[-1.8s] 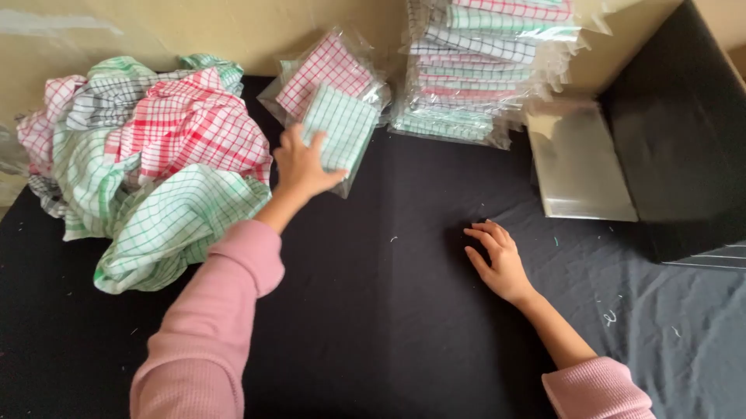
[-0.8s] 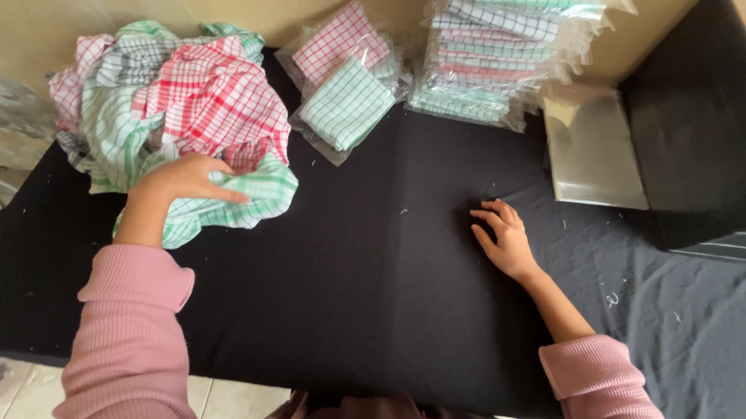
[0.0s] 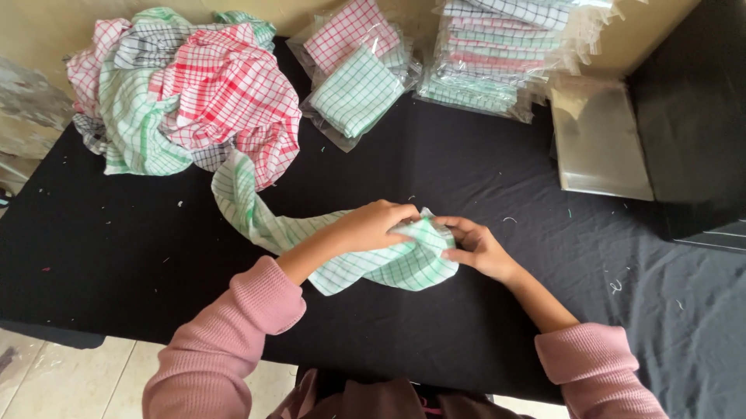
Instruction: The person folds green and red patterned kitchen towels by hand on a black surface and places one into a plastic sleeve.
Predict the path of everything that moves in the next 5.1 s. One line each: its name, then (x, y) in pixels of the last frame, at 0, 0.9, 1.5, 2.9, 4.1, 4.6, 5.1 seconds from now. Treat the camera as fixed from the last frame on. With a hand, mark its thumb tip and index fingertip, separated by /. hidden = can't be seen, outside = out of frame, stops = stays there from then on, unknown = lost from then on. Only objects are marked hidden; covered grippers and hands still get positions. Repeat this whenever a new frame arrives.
green and white checked towel: (350, 250) (402, 221) (391, 216) (380, 243) (433, 174) (421, 186) (416, 212)
left hand: (409, 244)/(417, 225) (362, 211)/(363, 181) (325, 203)/(334, 195) (306, 230)/(328, 215) (378, 237)/(386, 219) (278, 235)/(277, 235) (263, 268)/(261, 269)
right hand: (440, 257)/(433, 219) (514, 198)/(521, 193) (479, 224)/(471, 218) (446, 230)/(450, 220) (502, 230)/(536, 185) (562, 225)/(567, 219) (568, 311)/(571, 289)

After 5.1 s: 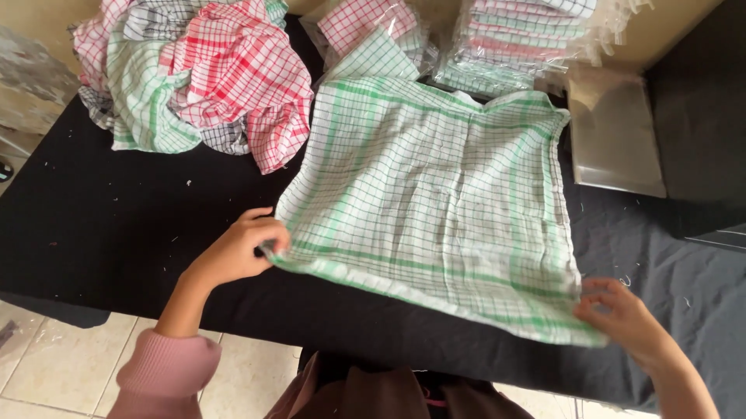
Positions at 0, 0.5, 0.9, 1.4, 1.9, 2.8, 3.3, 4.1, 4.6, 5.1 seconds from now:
green and white checked towel: (434, 204) (437, 220) (433, 226) (430, 237) (432, 234) (431, 216) (433, 186) (433, 184) (428, 204) (426, 205)
left hand: (275, 254)/(274, 255) (329, 284)/(331, 252) (276, 320)/(276, 317) (262, 333)/(262, 333) (255, 316)/(254, 316) (260, 262)/(259, 265) (306, 150)/(295, 155) (293, 231)/(287, 210) (268, 234)/(257, 215) (288, 182)/(281, 174)
right hand: (578, 309)/(582, 287) (525, 360)/(523, 338) (563, 380)/(554, 369) (573, 409)/(563, 378) (590, 381)/(585, 386) (623, 319)/(611, 302) (585, 188)/(580, 204) (575, 264)/(591, 249) (587, 270)/(598, 265) (564, 204)/(559, 201)

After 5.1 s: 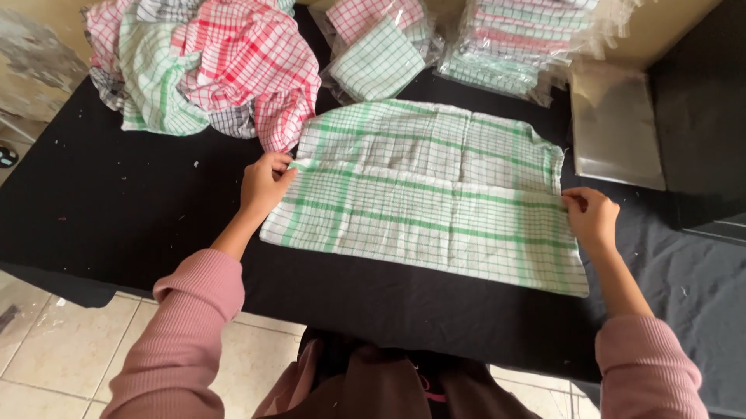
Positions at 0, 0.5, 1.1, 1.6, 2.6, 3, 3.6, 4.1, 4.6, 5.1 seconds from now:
green and white checked towel: (431, 196) (431, 192) (428, 191) (426, 193) (430, 190) (431, 194) (433, 194) (433, 208) (431, 219) (427, 219)
left hand: (296, 169)/(290, 162) (425, 228)/(433, 196) (387, 201)/(381, 170) (315, 201)/(310, 171) (322, 167)/(326, 150) (347, 108)/(324, 105) (338, 121)/(341, 105) (320, 136)/(315, 125) (302, 197)/(298, 191) (291, 235)/(295, 229)
right hand: (567, 198)/(563, 195) (438, 223)/(439, 193) (500, 213)/(502, 210) (540, 230)/(554, 203) (553, 199)/(553, 180) (531, 155)/(534, 132) (578, 134)/(577, 131) (590, 168)/(591, 170) (572, 276)/(566, 269) (570, 278)/(558, 272)

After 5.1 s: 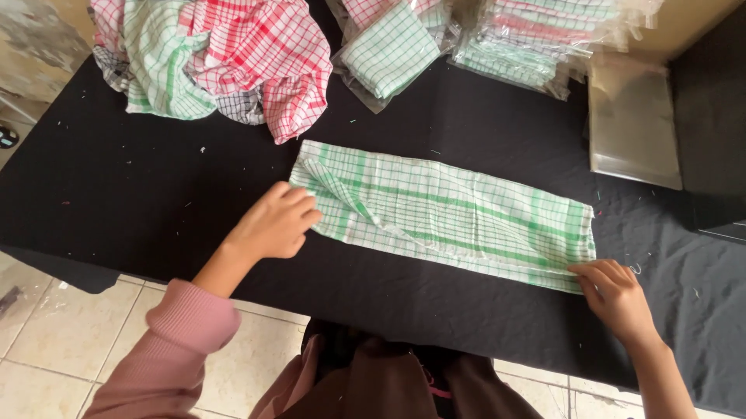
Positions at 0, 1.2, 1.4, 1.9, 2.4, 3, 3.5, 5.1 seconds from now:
left hand: (301, 226)/(305, 220) (313, 233)/(309, 222) (296, 220)/(293, 218) (276, 216)/(284, 216) (431, 208)/(441, 191) (331, 168)/(296, 134) (319, 148)/(305, 140) (331, 200)/(330, 144)
right hand: (583, 278)/(572, 271) (583, 286)/(570, 275) (582, 286)/(570, 274) (571, 299)/(567, 278) (447, 209)/(449, 179) (563, 211)/(593, 205) (601, 196)/(621, 195) (653, 259)/(667, 253)

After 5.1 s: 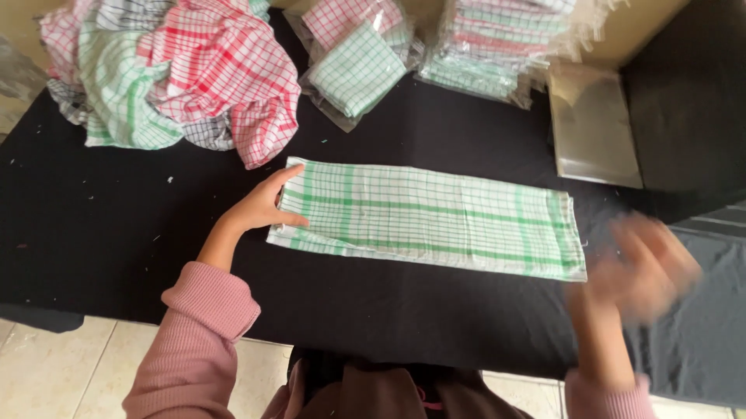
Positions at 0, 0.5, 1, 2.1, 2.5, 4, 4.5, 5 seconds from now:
green and white checked towel: (429, 218) (433, 218) (432, 217) (432, 217) (434, 219) (438, 219) (475, 224) (479, 225)
left hand: (307, 222)/(303, 165) (309, 207)/(302, 166) (309, 206)/(302, 165) (308, 207)/(301, 166) (308, 210)/(302, 167) (312, 210)/(306, 156) (413, 188)/(421, 151) (405, 236)/(414, 204)

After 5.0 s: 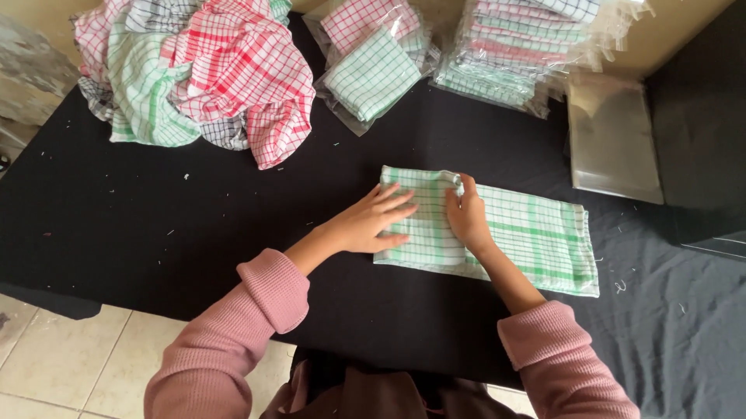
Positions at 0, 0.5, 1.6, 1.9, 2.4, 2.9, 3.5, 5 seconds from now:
green and white checked towel: (484, 233) (485, 234) (489, 233) (490, 234) (488, 235) (484, 236) (505, 229) (501, 240)
left hand: (408, 240)/(419, 208) (406, 254)/(420, 215) (413, 240)/(419, 188) (412, 252)/(418, 188) (397, 206)/(382, 177) (391, 222)/(399, 194) (469, 221)/(474, 190) (465, 268)/(459, 218)
right hand: (448, 191)/(454, 175) (432, 197)/(438, 171) (458, 198)/(471, 172) (453, 198)/(465, 167) (443, 200)/(451, 176) (455, 189)/(455, 176) (508, 193)/(473, 182) (455, 213)/(457, 188)

